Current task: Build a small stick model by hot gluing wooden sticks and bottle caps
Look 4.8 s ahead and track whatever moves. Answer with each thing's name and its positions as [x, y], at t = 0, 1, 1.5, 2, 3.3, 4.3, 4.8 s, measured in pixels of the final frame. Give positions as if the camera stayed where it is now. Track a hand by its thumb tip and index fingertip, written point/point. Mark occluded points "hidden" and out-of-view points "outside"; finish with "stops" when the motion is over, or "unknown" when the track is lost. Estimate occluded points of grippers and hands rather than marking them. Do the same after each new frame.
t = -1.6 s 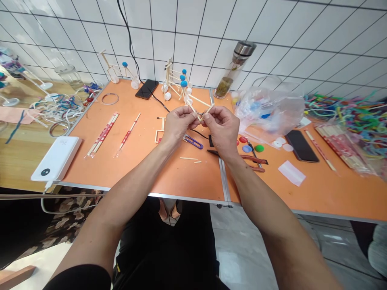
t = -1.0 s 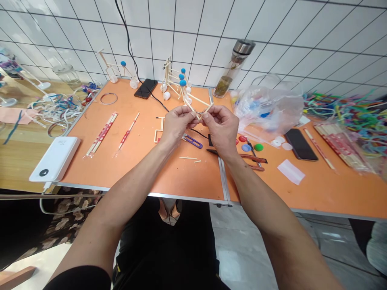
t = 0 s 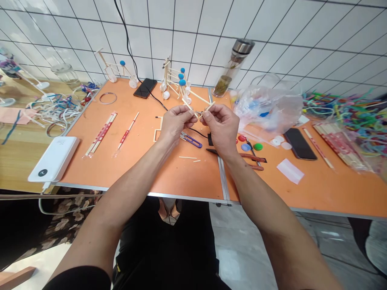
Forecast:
short wooden stick: [190, 108] [190, 108] [190, 108] [191, 108] [184, 106] [178, 105] [162, 98]
T-shaped wooden stick assembly: [208, 105] [207, 105] [207, 105] [208, 105] [208, 104] [208, 104] [193, 141]
left hand: [196, 110]/[193, 112] [195, 111]/[194, 114] [195, 111]/[194, 114] [195, 111]/[194, 114] [188, 107]/[186, 110] [186, 100]/[177, 108] [167, 90]/[163, 99]
right hand: [202, 110]/[206, 114] [200, 111]/[204, 115] [201, 111]/[204, 115] [202, 110]/[205, 114] [203, 108]/[206, 114] [203, 108]/[206, 114] [195, 147]/[196, 146]

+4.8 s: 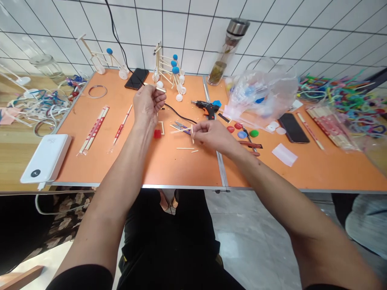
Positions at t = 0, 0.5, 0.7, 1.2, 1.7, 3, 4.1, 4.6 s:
short wooden stick: [155, 88] [162, 91] [163, 90] [162, 92] [162, 92] [168, 93] stops
T-shaped wooden stick assembly: [189, 131] [189, 147] stops
black hot glue gun: [207, 108] [207, 108] [207, 108] [209, 107] [206, 109] [217, 84] [210, 90] [209, 90]
left hand: [159, 79]/[156, 89] [167, 85]/[161, 92] [168, 86]/[162, 93] [166, 84]/[164, 93] [161, 90]/[165, 93] [169, 89]/[169, 93] [166, 94]/[169, 90] [167, 93]/[168, 91]
right hand: [192, 137]/[193, 137] [194, 149]/[194, 149] [213, 118]/[214, 119] [209, 118]/[214, 112] [205, 112]/[208, 121] [209, 93]/[210, 96] [204, 97]/[202, 108] [204, 98]/[202, 110]

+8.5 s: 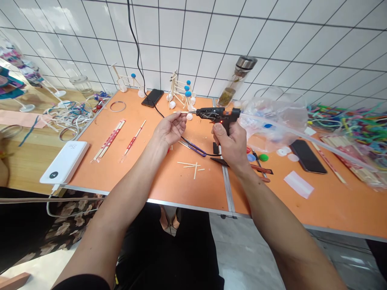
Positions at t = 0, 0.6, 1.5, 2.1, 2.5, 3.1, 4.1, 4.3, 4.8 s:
short wooden stick: [181, 113] [182, 113] [180, 112] [182, 110] [183, 110] [183, 112] [187, 112] [187, 110] [197, 115]
T-shaped wooden stick assembly: [194, 168] [194, 168] [194, 168] [194, 168] [194, 168] [195, 165] [217, 148] [221, 130] [221, 114]
black hot glue gun: [220, 115] [220, 115] [234, 115] [226, 129] [223, 130] [223, 130] [223, 130] [223, 130] hidden
left hand: [180, 114]/[182, 113] [180, 114]/[182, 113] [178, 113]/[181, 112] [181, 110]/[184, 106] [181, 109]/[184, 107] [181, 109]/[184, 107] [189, 108]/[185, 113] [191, 105]/[185, 112] [204, 106]/[193, 117]
right hand: [214, 122]/[215, 130] [214, 122]/[214, 130] [225, 121]/[229, 122] [227, 127]/[227, 133] [212, 150]/[212, 153] [204, 172]/[199, 164] [213, 152]/[217, 155] [216, 135]/[222, 139] [214, 117]/[218, 124]

